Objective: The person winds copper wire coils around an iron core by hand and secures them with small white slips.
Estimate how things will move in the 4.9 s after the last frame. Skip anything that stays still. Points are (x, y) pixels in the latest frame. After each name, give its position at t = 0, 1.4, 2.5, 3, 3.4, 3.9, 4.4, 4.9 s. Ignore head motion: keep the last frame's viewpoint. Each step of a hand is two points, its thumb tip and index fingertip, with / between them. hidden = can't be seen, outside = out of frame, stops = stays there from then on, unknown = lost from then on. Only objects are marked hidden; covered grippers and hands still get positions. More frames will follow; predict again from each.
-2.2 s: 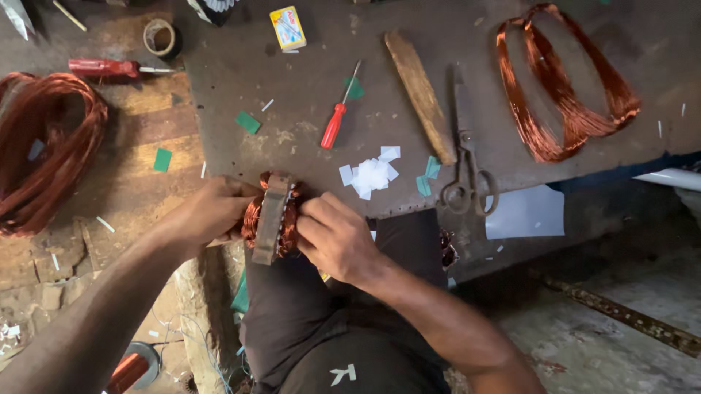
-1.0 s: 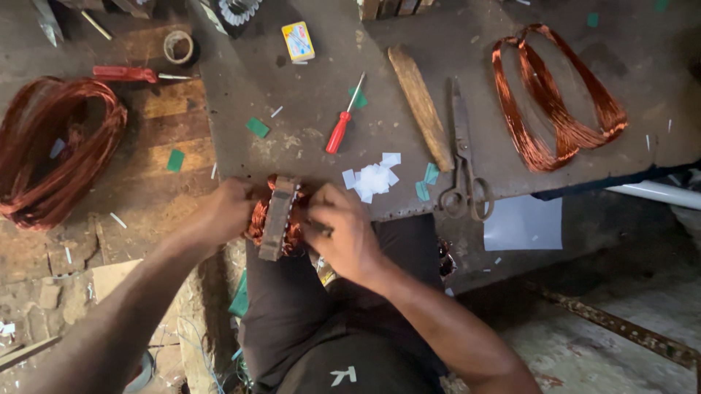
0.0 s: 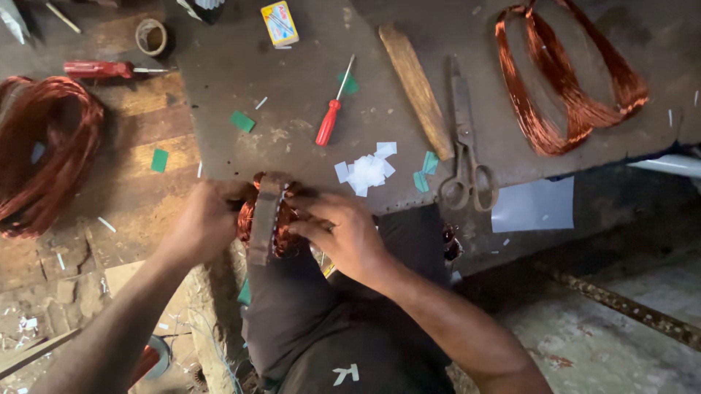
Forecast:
left hand: (255, 215)/(269, 199) (252, 224)/(257, 210) (256, 223)/(259, 206) (256, 212)/(261, 192) (257, 204)/(262, 190) (255, 211)/(265, 194) (255, 204)/(264, 191) (242, 194)/(254, 198)
right hand: (294, 228)/(293, 203) (294, 222)/(296, 213) (294, 223)/(296, 216) (291, 225)/(291, 217) (296, 245)/(283, 234) (293, 242)/(285, 234) (295, 246)/(288, 234) (298, 236)/(296, 226)

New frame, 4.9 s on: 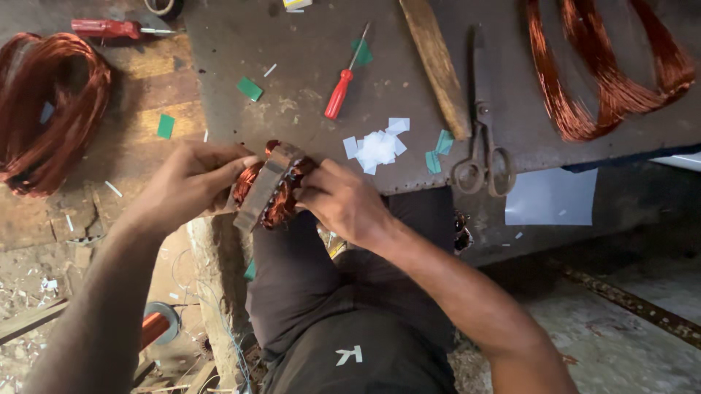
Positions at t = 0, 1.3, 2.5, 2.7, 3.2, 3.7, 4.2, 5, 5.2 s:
left hand: (248, 163)/(261, 168) (250, 188)/(263, 172) (264, 170)/(266, 163) (262, 171)/(270, 159) (263, 173)/(273, 157) (266, 176)/(274, 158) (270, 183)/(278, 159) (268, 284)/(271, 275) (271, 285)/(276, 279)
right hand: (303, 209)/(301, 199) (292, 202)/(297, 193) (299, 219)/(287, 201) (296, 214)/(285, 200) (293, 211)/(285, 199) (290, 215)/(285, 206) (289, 222)/(286, 211) outside outside

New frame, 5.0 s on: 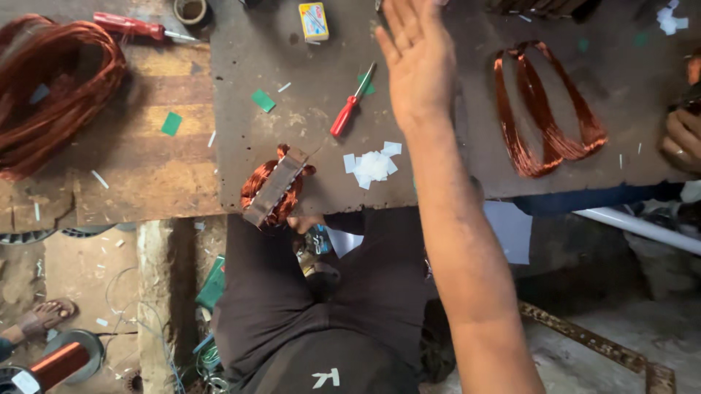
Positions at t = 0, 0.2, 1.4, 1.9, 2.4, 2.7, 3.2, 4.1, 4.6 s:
small white paper slip: (350, 163) (350, 163) (350, 163) (350, 163) (350, 163) (352, 156) (321, 251) (301, 213) hidden
left hand: (275, 267)/(275, 262) (271, 274)/(273, 272) (255, 259)/(224, 262) (272, 271)/(236, 249) (247, 259)/(231, 247) (294, 275)/(308, 251) (317, 265)/(314, 244) (210, 232)/(212, 228) (213, 199)/(211, 195)
right hand: (444, 6)/outside outside outside outside (464, 125)/(465, 109) (332, 190)/(347, 158) (331, 253)/(330, 244) (317, 216)/(319, 211) (297, 197)/(302, 192)

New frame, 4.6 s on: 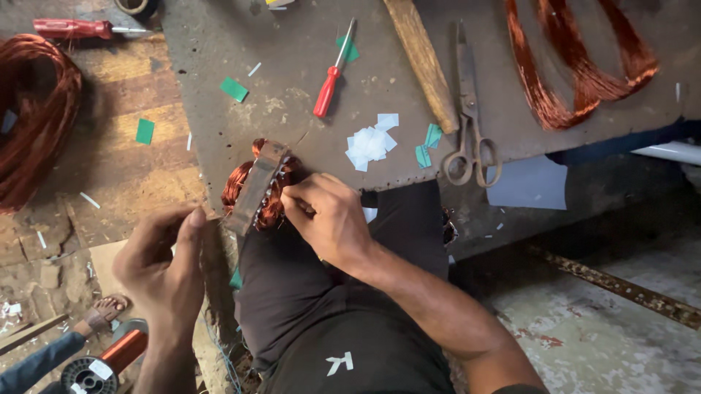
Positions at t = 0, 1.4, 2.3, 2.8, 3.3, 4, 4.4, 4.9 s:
iron stator core with copper windings: (257, 186) (254, 185) (253, 185) (254, 184) (260, 179) (252, 209) (235, 211) (258, 189)
left hand: (195, 215)/(192, 211) (248, 175)/(252, 165) (245, 183)/(254, 159) (248, 181)/(255, 159) (288, 161)/(273, 144) (287, 188)/(287, 170) (265, 214)/(274, 181) (286, 181)/(288, 157)
right hand: (284, 198)/(289, 191) (298, 198)/(283, 187) (290, 210)/(269, 195) (291, 209)/(278, 196) (278, 221)/(271, 203) (321, 210)/(317, 205) (294, 242)/(288, 232) (282, 211)/(267, 204)

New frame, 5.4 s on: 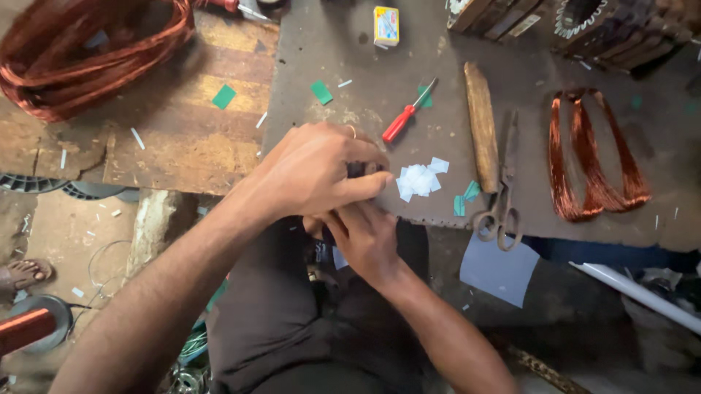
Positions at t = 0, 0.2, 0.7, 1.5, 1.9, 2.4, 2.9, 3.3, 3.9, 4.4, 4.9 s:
iron stator core with copper windings: (348, 176) (347, 174) (349, 175) (332, 183) (342, 179) (342, 179) (335, 195) (330, 189) (340, 189) stops
small red-handled screwdriver: (410, 111) (410, 111) (410, 111) (410, 111) (410, 111) (410, 111) (419, 108) (427, 123) outside outside outside
left hand: (383, 183)/(378, 166) (384, 178)/(378, 164) (386, 180)/(385, 128) (329, 224)/(316, 187) (278, 204)/(276, 128) (286, 153)/(297, 125) (339, 197)/(325, 169) (334, 183)/(325, 147) (353, 182)/(335, 138) (368, 182)/(345, 139) (372, 183)/(353, 133)
right hand: (322, 210)/(328, 191) (327, 205)/(324, 192) (342, 211)/(333, 202) (336, 221)/(347, 195) (425, 199)/(417, 159) (388, 182)/(394, 148) (398, 123)/(413, 126) (417, 128)/(427, 102) outside outside outside

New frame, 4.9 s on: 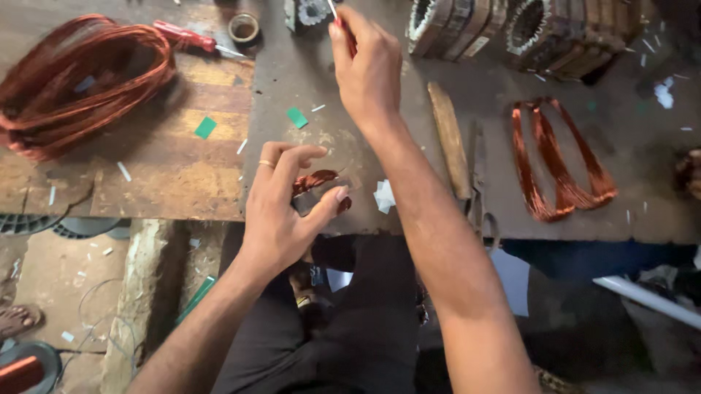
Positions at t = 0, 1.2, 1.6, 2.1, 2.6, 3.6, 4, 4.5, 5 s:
iron stator core with copper windings: (315, 194) (317, 184) (318, 185) (316, 183) (312, 174) (345, 174) (348, 174) (303, 177) (300, 193)
small red-handled screwdriver: (341, 24) (330, 237) (329, 233) hidden hidden hidden hidden hidden (388, 114)
left hand: (342, 188)/(320, 145) (332, 177)/(316, 164) (333, 180)/(318, 167) (334, 163)/(322, 146) (317, 134)/(322, 139) (373, 162)/(354, 150) (367, 155)/(344, 126) (303, 175)/(280, 149) (230, 155)/(232, 136)
right hand: (334, 19)/(337, 12) (336, 251)/(334, 231) (337, 248)/(333, 229) (288, 252)/(298, 239) (264, 258)/(304, 265) (300, 257)/(329, 259) (307, 260)/(339, 267) (343, 277)/(384, 284) (361, 173)/(360, 167)

